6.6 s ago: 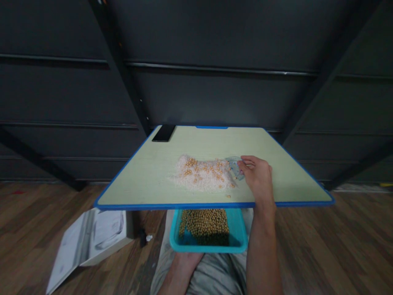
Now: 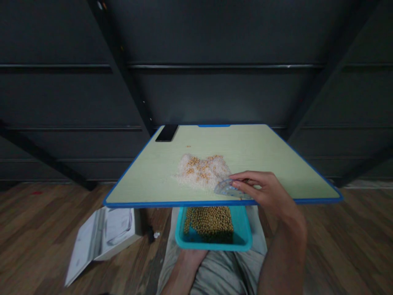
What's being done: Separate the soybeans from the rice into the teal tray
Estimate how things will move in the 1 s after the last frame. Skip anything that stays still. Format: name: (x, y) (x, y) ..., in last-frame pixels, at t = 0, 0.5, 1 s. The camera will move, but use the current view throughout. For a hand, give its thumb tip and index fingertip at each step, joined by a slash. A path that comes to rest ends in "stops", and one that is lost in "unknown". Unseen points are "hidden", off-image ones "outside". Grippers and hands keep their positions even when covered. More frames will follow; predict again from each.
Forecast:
clear plastic protractor: (227, 188) (221, 191) (215, 191)
left hand: (194, 215)/(199, 203) (195, 213)/(202, 201) (197, 208)/(206, 197)
right hand: (234, 184)/(228, 181) (226, 186)/(219, 184) (223, 189)/(213, 187)

